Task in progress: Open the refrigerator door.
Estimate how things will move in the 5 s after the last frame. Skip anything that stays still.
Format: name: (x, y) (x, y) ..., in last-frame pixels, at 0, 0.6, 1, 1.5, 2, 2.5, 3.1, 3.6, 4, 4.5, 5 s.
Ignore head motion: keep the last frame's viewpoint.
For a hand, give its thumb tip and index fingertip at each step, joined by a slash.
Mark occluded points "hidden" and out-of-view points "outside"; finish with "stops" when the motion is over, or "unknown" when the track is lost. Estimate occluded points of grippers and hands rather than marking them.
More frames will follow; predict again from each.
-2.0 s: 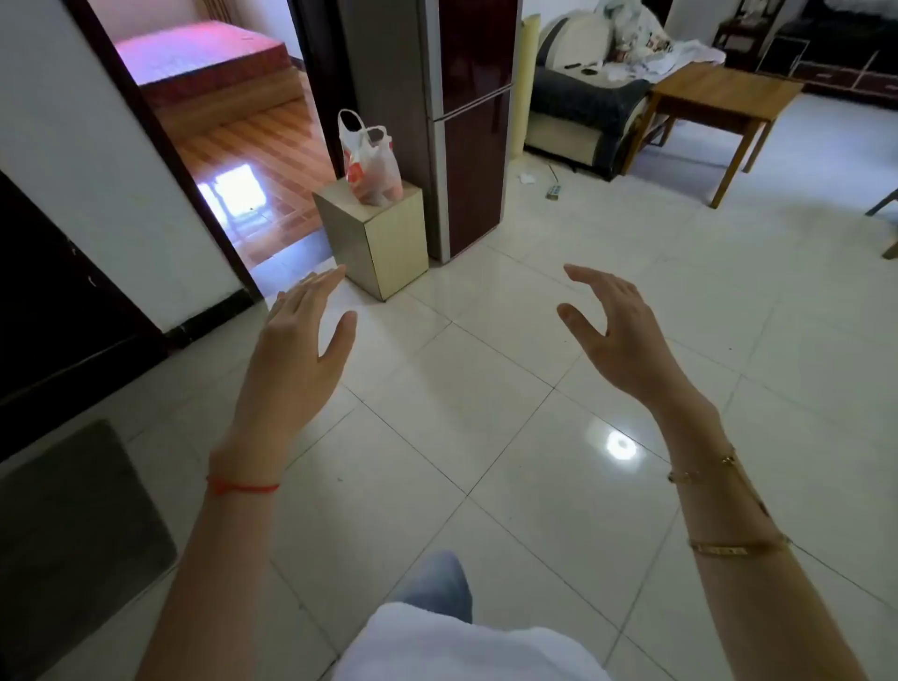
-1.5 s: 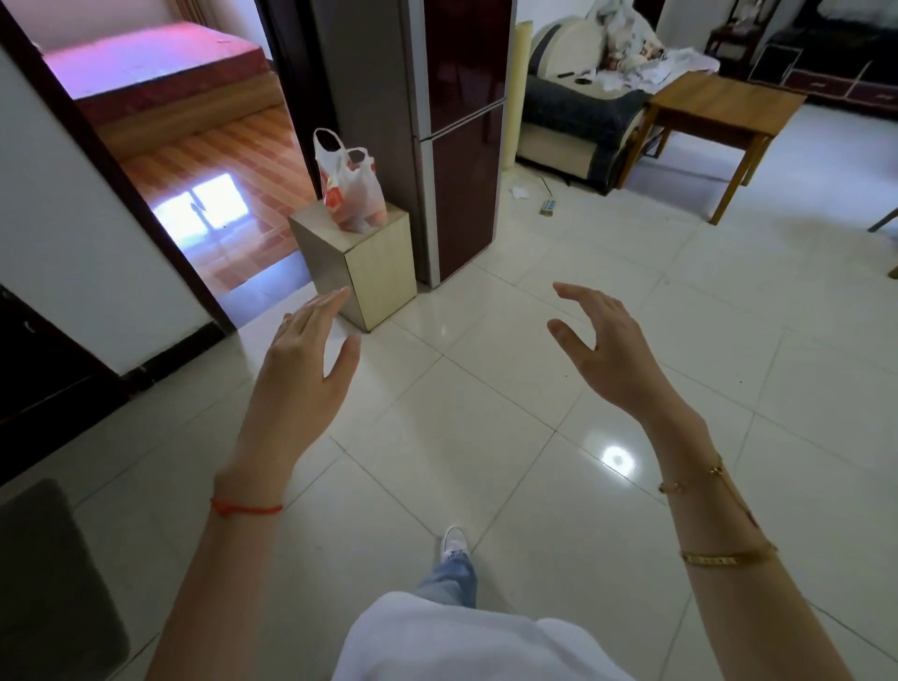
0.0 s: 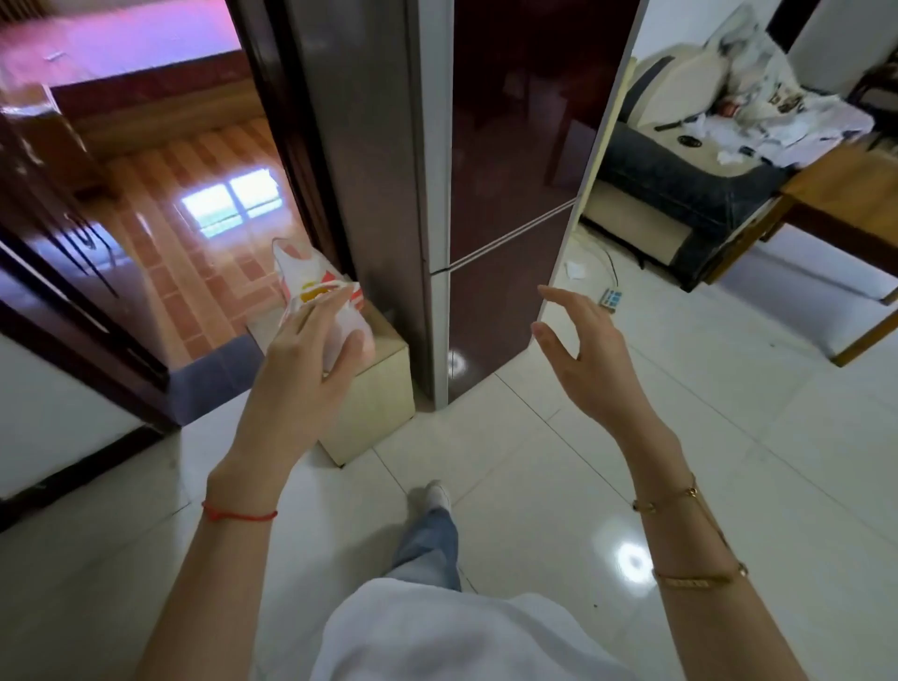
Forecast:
maroon upper refrigerator door: (522, 119) (522, 119) (522, 119) (522, 119) (546, 38) (574, 50) (689, 68) (751, 43) (778, 26) (777, 16) (748, 3)
left hand: (359, 332)/(348, 289) (393, 206)/(384, 173) (409, 175)/(397, 145) (445, 125)/(417, 107) (436, 126)/(420, 110) (500, 132)/(496, 118) (600, 113)/(602, 66) (722, 128)/(745, 77) (826, 115)/(846, 62) (883, 101)/outside (887, 82)/outside
right hand: (535, 324)/(540, 289) (504, 201)/(508, 180) (494, 163)/(498, 140) (456, 60)/(467, 2) (440, 61)/outside (513, 84)/(553, 27) (687, 118)/(744, 58) (846, 122)/outside outside outside outside

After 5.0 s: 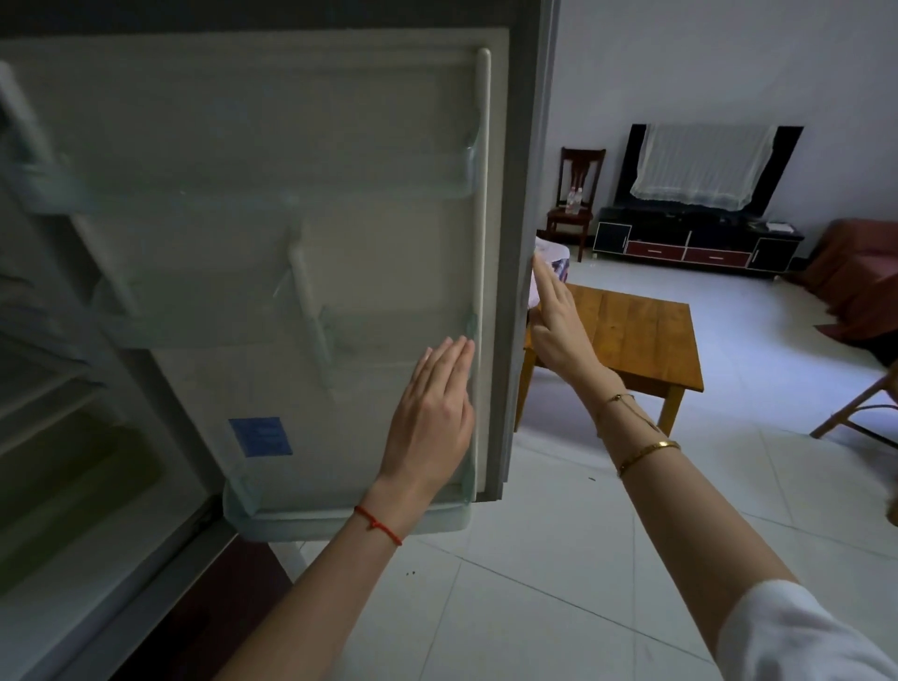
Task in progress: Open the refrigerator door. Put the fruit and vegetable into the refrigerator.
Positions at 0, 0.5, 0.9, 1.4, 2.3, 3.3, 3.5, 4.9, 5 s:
maroon upper refrigerator door: (316, 274) (299, 262) (286, 263) (287, 267) (304, 395) stops
left hand: (458, 391)/(464, 341) (473, 333)/(469, 292) (475, 310)/(466, 271) (467, 325)/(449, 286) outside/(347, 656) unknown
right hand: (534, 315)/(537, 252) (507, 275)/(503, 223) (494, 255)/(485, 212) (496, 272)/(496, 236) (481, 480)/(452, 450) outside outside outside outside

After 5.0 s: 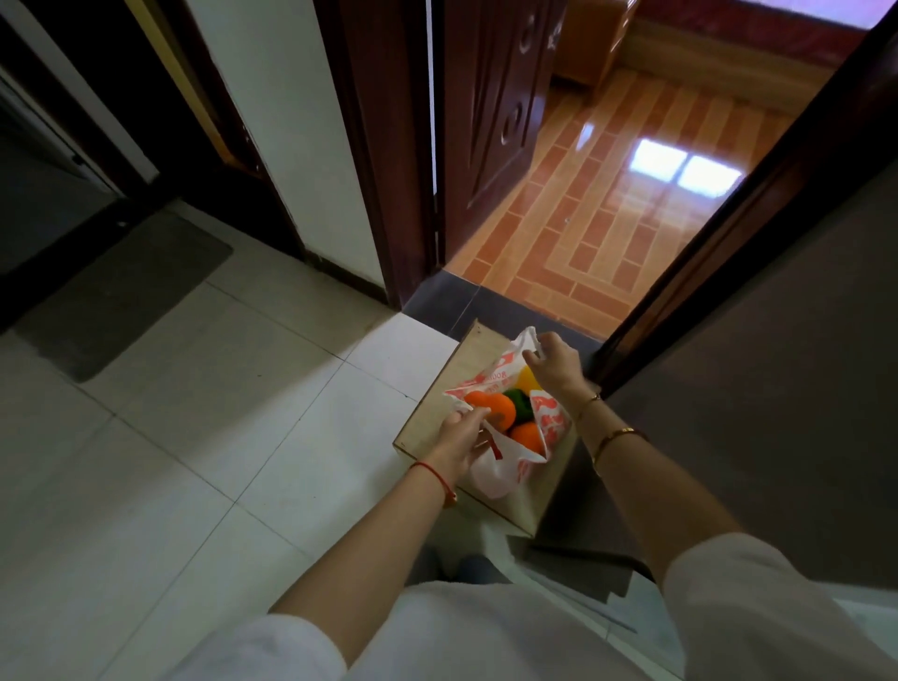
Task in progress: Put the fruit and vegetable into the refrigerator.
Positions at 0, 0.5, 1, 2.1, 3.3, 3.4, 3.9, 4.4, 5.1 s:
white plastic bag with red print: (508, 424) (497, 423) (467, 495) outside outside outside outside outside outside
yellow apple: (528, 379) (531, 393) (517, 508) outside hidden hidden hidden outside hidden
round orange: (528, 438) (485, 434) (432, 536) outside outside stops
green bell pepper: (518, 404) (502, 411) (470, 506) outside outside stops
small squat orange: (495, 410) (471, 401) (444, 486) outside outside stops
left hand: (492, 409)/(482, 405) (464, 406)/(451, 378) (418, 486)/(403, 436) outside outside outside outside outside outside
right hand: (528, 350)/(538, 341) (564, 353)/(552, 344) (558, 449)/(546, 432) outside outside outside outside outside outside

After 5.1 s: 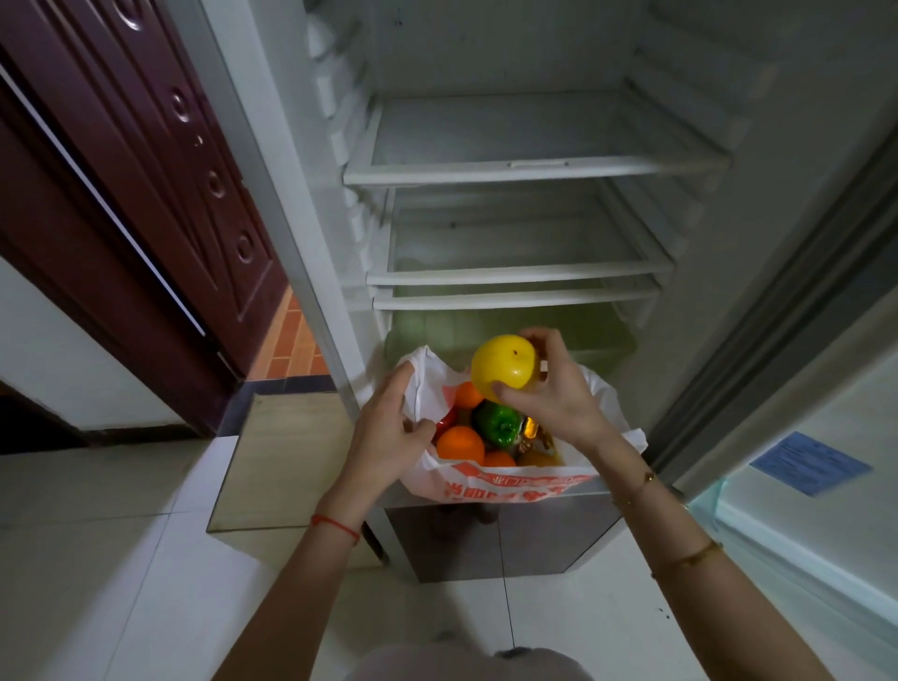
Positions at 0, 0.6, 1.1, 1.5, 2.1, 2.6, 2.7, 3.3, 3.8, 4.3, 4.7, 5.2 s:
white plastic bag with red print: (505, 442) (522, 425) (516, 422) (516, 422) (515, 423) (503, 424) (497, 426) (515, 426) (518, 421) stops
yellow apple: (504, 368) (456, 73) (406, 107) (414, 98) (404, 111) stops
round orange: (460, 447) (460, 447) (460, 447) (460, 447) (460, 447) (460, 447) (460, 447) (460, 447) (459, 428) (501, 272) (490, 108) (477, 116)
left hand: (428, 420)/(416, 359) (434, 403)/(413, 343) (425, 397)/(417, 336) (421, 396)/(413, 333) (417, 396)/(406, 333) (415, 402)/(401, 342) (417, 405)/(405, 345) (428, 424)/(423, 358) (447, 407)/(423, 346) (434, 397)/(422, 335) (435, 389)/(417, 328) (431, 388)/(412, 328)
right hand: (490, 391)/(518, 337) (441, 98)/(487, 40) (396, 110)/(436, 79) (403, 118)/(429, 71) (393, 141)/(428, 84) (455, 217)/(473, 226) (460, 308)/(477, 332) (475, 454)/(473, 393) (457, 445)/(443, 400) (489, 292)/(502, 245) (477, 119)/(512, 77) (494, 108)/(526, 90)

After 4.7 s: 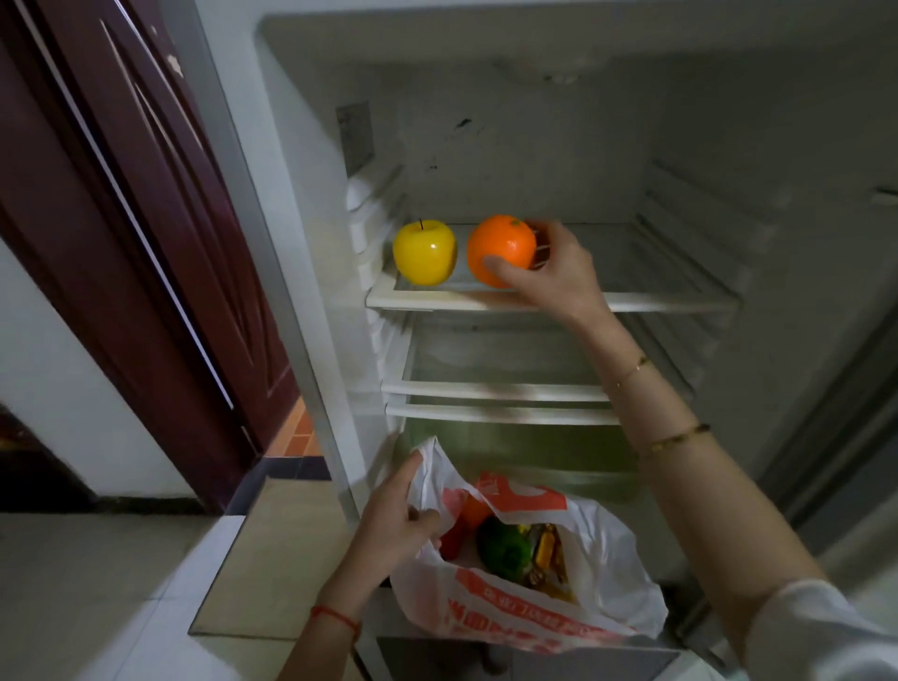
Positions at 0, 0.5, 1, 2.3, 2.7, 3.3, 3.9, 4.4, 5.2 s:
white plastic bag with red print: (522, 559) (520, 556) (502, 559) (505, 557) (497, 557) (513, 560) (511, 562) (504, 568) (517, 559)
green bell pepper: (505, 548) (505, 548) (505, 548) (456, 344) (426, 337) stops
small squat orange: (474, 511) (474, 511) (474, 511) (474, 511) (474, 511) (480, 532) (476, 539) (499, 465) (557, 259)
left hand: (435, 511)/(423, 442) (431, 509)/(418, 442) (424, 520)/(411, 450) (418, 522)/(403, 455) (419, 520)/(407, 450) (423, 525)/(412, 454) (428, 534)/(415, 461) (436, 525)/(424, 456) (435, 513)/(418, 442)
right hand: (487, 261)/(522, 225) (503, 253)/(533, 237) (495, 507)/(482, 486) (444, 359)/(476, 324) (410, 356)/(449, 317) (476, 513)/(484, 527) (447, 566)/(468, 506) (503, 482)/(506, 431) (534, 270)/(590, 249)

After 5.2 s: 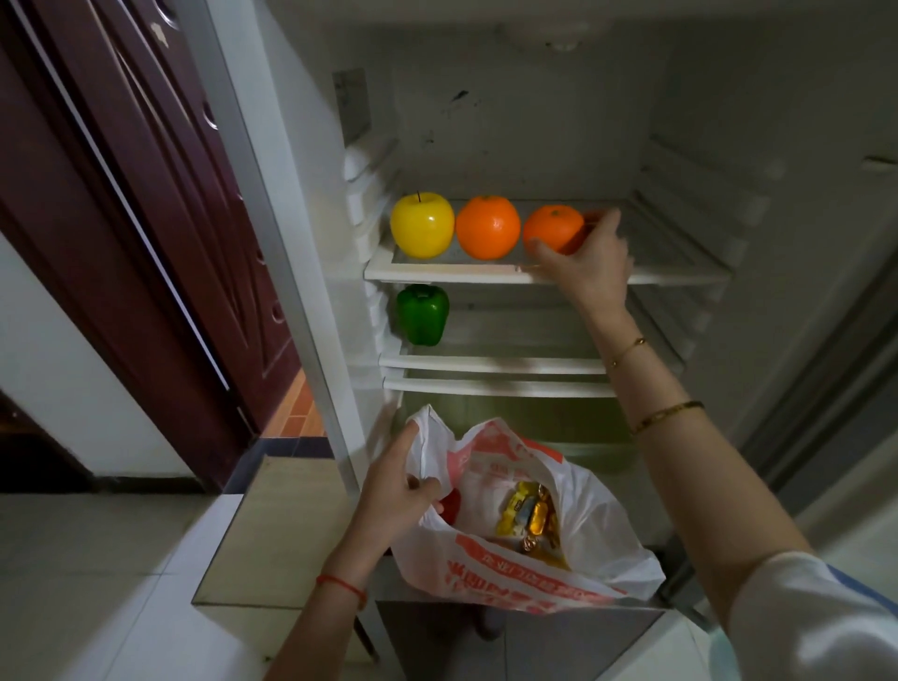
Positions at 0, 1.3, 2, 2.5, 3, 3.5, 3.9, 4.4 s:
round orange: hidden (482, 528) (596, 299) (628, 224) (620, 221) stops
left hand: (433, 481)/(416, 413) (436, 512)/(434, 441) (458, 486)/(442, 417) (449, 482)/(431, 413) (447, 485)/(428, 414) (434, 503)/(422, 428) (422, 533)/(422, 463) (414, 524)/(412, 453)
right hand: (531, 242)/(586, 221) (472, 555)/(480, 496) (571, 328)/(621, 278) (599, 237)/(657, 199) (601, 238)/(659, 201) (490, 421)/(493, 429) (430, 570)/(440, 542) (426, 565)/(431, 527)

